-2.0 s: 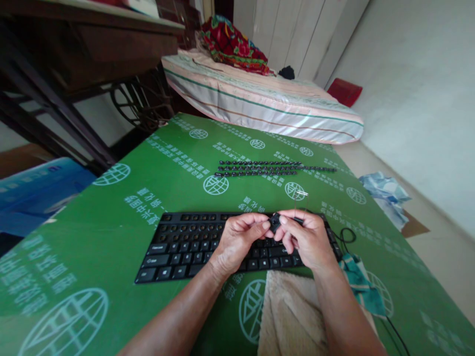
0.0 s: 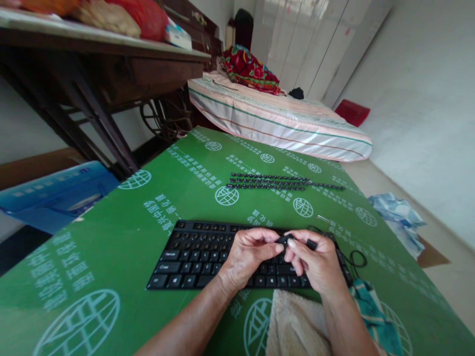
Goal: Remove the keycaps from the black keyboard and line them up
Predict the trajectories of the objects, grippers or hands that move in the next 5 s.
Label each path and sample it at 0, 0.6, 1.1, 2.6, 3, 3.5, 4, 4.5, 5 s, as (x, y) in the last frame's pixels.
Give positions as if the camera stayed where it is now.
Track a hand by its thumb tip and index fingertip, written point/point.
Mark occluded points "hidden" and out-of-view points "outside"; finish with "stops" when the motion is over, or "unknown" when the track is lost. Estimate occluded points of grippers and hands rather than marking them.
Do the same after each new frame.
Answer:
left hand: (286, 248)/(282, 244) (285, 247)/(281, 247) (283, 243)/(280, 244) (280, 239)/(281, 242) (282, 242)/(282, 243) (284, 244)/(281, 243) stops
right hand: (290, 241)/(286, 238) (289, 242)/(286, 241) (288, 244)/(286, 242) (286, 249)/(285, 242) (288, 247)/(285, 243) (288, 246)/(286, 244) (289, 245)/(286, 244) (289, 243)/(286, 245) (289, 244)/(289, 257)

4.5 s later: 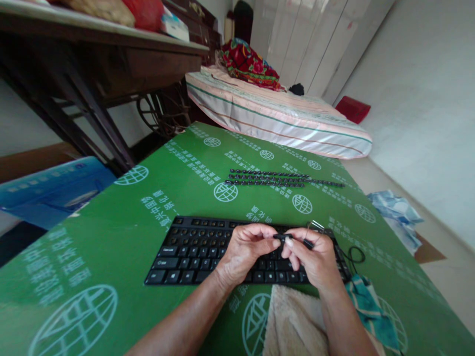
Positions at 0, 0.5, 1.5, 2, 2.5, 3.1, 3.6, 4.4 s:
wire keycap puller with black handle: (309, 242) (308, 244) (307, 244) (308, 244) (307, 243) (308, 244) (332, 236) (317, 238)
left hand: (282, 243)/(279, 242) (281, 242)/(279, 244) (279, 237)/(279, 242) (279, 237)/(279, 242) (280, 237)/(279, 241) (278, 233)/(278, 245) stops
right hand: (287, 240)/(284, 241) (287, 240)/(287, 253) (287, 243)/(284, 249) (287, 245)/(283, 247) (287, 244)/(284, 251) (288, 243)/(286, 254) (310, 232)/(304, 226) (296, 238)/(292, 232)

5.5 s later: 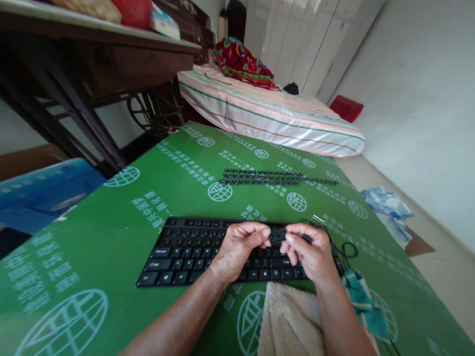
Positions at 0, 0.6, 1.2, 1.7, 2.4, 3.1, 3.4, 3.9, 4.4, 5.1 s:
right hand: (287, 236)/(285, 233) (287, 236)/(285, 233) (290, 234)/(289, 231) (295, 231)/(294, 229) (294, 231)/(294, 229) (292, 232)/(291, 230) stops

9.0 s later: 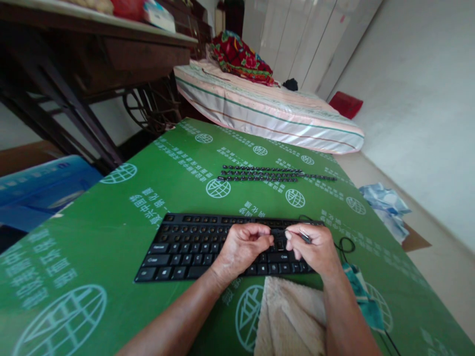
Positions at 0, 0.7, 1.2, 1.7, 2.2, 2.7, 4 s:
left hand: (277, 240)/(273, 240) (274, 241)/(272, 244) (274, 243)/(273, 245) (277, 242)/(275, 245) (276, 241)/(274, 245) (274, 237)/(275, 244) (271, 232)/(273, 230)

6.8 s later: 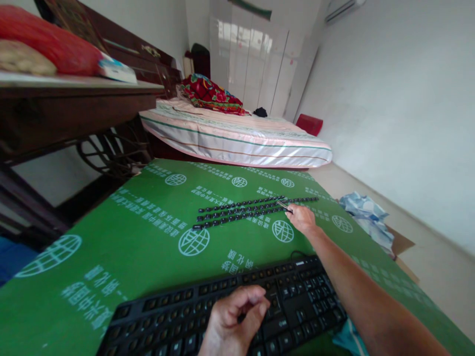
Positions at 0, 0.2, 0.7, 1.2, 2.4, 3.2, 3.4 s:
wire keycap puller with black handle: (284, 206) (285, 206) (285, 207) (286, 207) (370, 307) (322, 281) (319, 278)
left hand: (266, 306)/(265, 298) (265, 307)/(266, 299) (264, 307)/(266, 300) (265, 307)/(267, 300) (261, 291)/(263, 284) (282, 336)/(290, 331) (281, 337)/(288, 328)
right hand: (288, 213)/(289, 213) (287, 213)/(289, 212) (287, 213)/(288, 212) (287, 213)/(289, 211) (377, 292)/(347, 299) (299, 276)/(297, 281) (297, 273)/(296, 281)

